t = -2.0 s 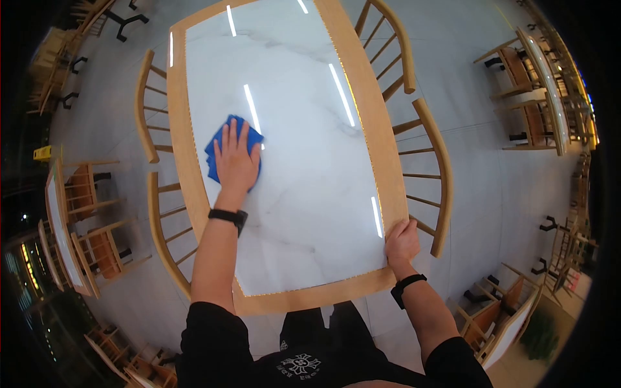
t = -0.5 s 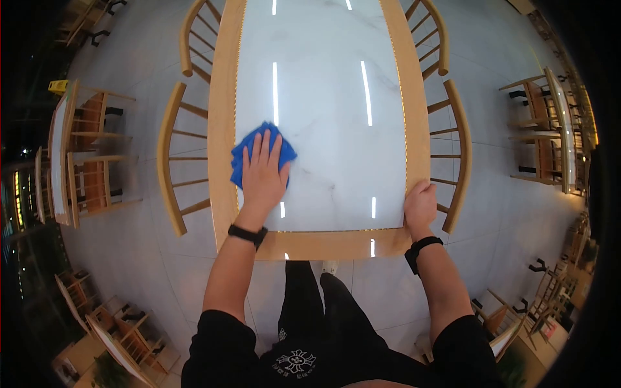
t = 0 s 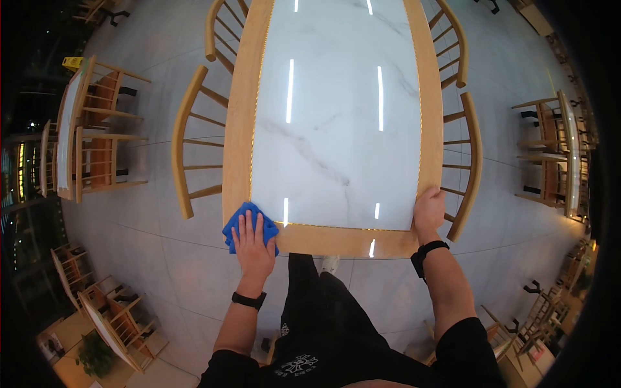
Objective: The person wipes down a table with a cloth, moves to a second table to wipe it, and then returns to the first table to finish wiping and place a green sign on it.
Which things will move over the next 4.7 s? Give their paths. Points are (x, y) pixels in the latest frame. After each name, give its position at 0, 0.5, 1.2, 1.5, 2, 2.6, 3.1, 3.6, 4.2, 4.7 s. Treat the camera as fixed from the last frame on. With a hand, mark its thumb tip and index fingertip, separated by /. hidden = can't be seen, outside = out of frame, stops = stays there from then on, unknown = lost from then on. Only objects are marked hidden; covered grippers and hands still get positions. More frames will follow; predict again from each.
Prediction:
blue cloth: (250, 229) (242, 128) (259, 32) (259, 28) (257, 56) (242, 175) (240, 219) (249, 87) (256, 30) (257, 47)
left hand: (271, 237)/(258, 214) (257, 137)/(253, 110) (275, 26)/(269, 13) (276, 20)/(267, 9) (276, 53)/(268, 35) (262, 184)/(253, 158) (260, 226)/(249, 202) (265, 91)/(264, 68) (272, 21)/(262, 11) (273, 39)/(264, 26)

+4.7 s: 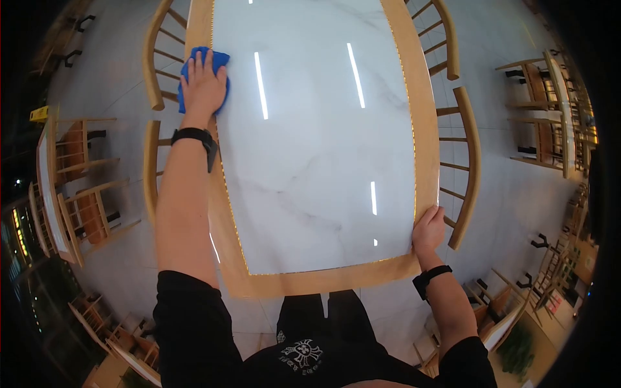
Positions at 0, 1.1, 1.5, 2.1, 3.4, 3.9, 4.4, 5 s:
blue cloth: (205, 81) (272, 273) (261, 202) (246, 65) (289, 163) (315, 265) (315, 193) (298, 30)
left hand: (221, 66)/(207, 51) (300, 287)/(289, 268) (290, 217)/(284, 186) (269, 57)/(269, 33) (318, 180)/(323, 148) (334, 291)/(348, 272) (331, 223)/(353, 197) (327, 26)/(324, 7)

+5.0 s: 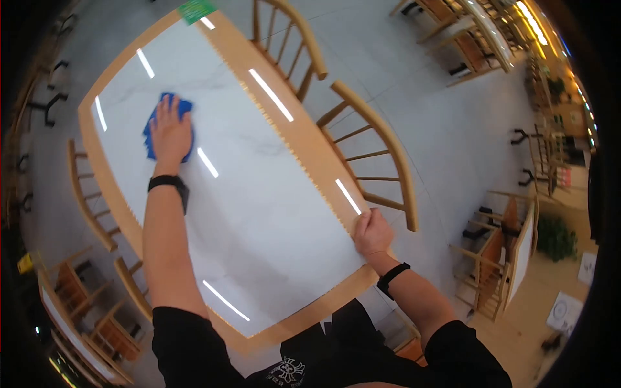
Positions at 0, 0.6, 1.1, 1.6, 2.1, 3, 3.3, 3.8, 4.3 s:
blue cloth: (169, 128) (168, 122) (246, 188) (319, 291) (306, 269) (243, 154) (243, 154) (243, 154) (240, 148)
left hand: (184, 114)/(174, 97) (182, 104)/(170, 91) (276, 198)/(268, 172) (345, 305)/(346, 287) (333, 282)/(332, 261) (258, 194)/(231, 169) (209, 265)/(181, 267) stops
right hand: (365, 214)/(369, 218) (364, 216)/(370, 219) (363, 213)/(368, 216) (363, 210)/(369, 210) (363, 210)/(367, 213) (364, 211)/(370, 217) (362, 211)/(366, 215) (363, 211)/(370, 210) (221, 163)/(231, 130)

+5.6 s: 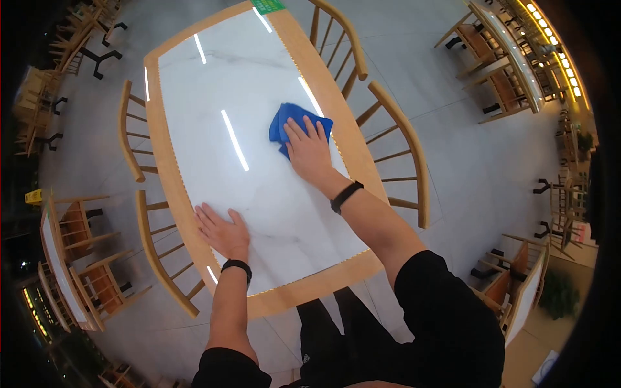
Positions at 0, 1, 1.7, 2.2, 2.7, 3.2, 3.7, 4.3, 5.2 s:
blue cloth: (300, 130) (342, 144) (325, 89) (381, 228) (380, 239) (326, 131) (303, 81) (359, 225) (321, 140)
right hand: (289, 144)/(287, 124) (332, 145)/(332, 127) (315, 87)/(317, 72) (379, 231)/(383, 212) (368, 242)/(370, 221) (311, 128)/(307, 110) (288, 80)/(287, 65) (350, 234)/(345, 213) (309, 141)/(307, 121)

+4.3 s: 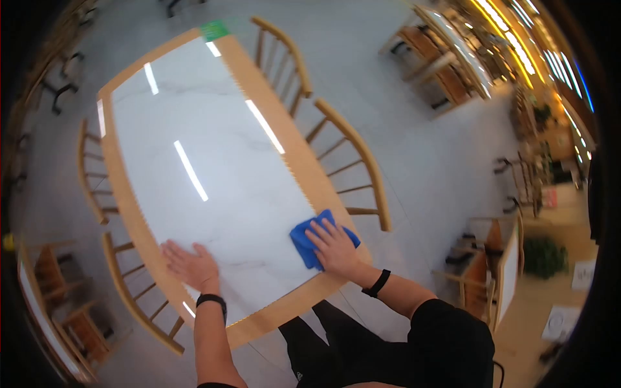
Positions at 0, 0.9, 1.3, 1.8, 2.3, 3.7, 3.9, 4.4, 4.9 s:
blue cloth: (322, 240) (273, 161) (253, 122) (286, 185) (350, 262) (246, 148) (256, 199) (315, 276) (266, 198)
right hand: (315, 250)/(307, 230) (261, 167)/(257, 146) (241, 122)/(240, 106) (278, 193)/(272, 172) (345, 272)/(340, 254) (235, 154)/(233, 133) (247, 211)/(239, 189) (315, 289)/(297, 275) (264, 206)/(246, 189)

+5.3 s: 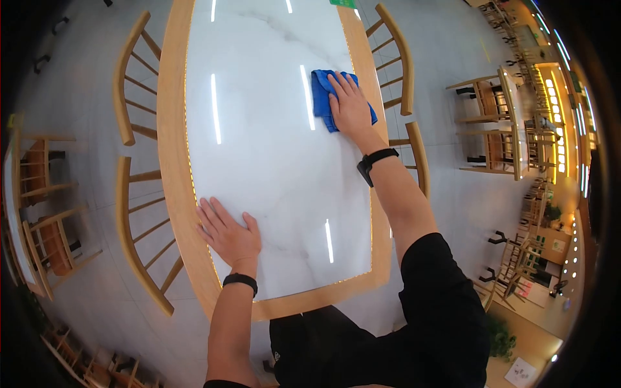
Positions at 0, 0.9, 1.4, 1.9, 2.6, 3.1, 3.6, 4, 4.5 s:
blue cloth: (341, 100) (364, 229) (349, 272) (322, 286) (341, 102) (171, 123) (278, 127) (379, 141) (340, 139)
right hand: (331, 95)/(330, 76) (353, 234)/(358, 212) (337, 276)/(346, 259) (315, 297)/(309, 280) (336, 95)/(344, 77) (158, 132)/(150, 113) (269, 137)/(262, 112) (371, 141)/(378, 121) (327, 137)/(342, 118)

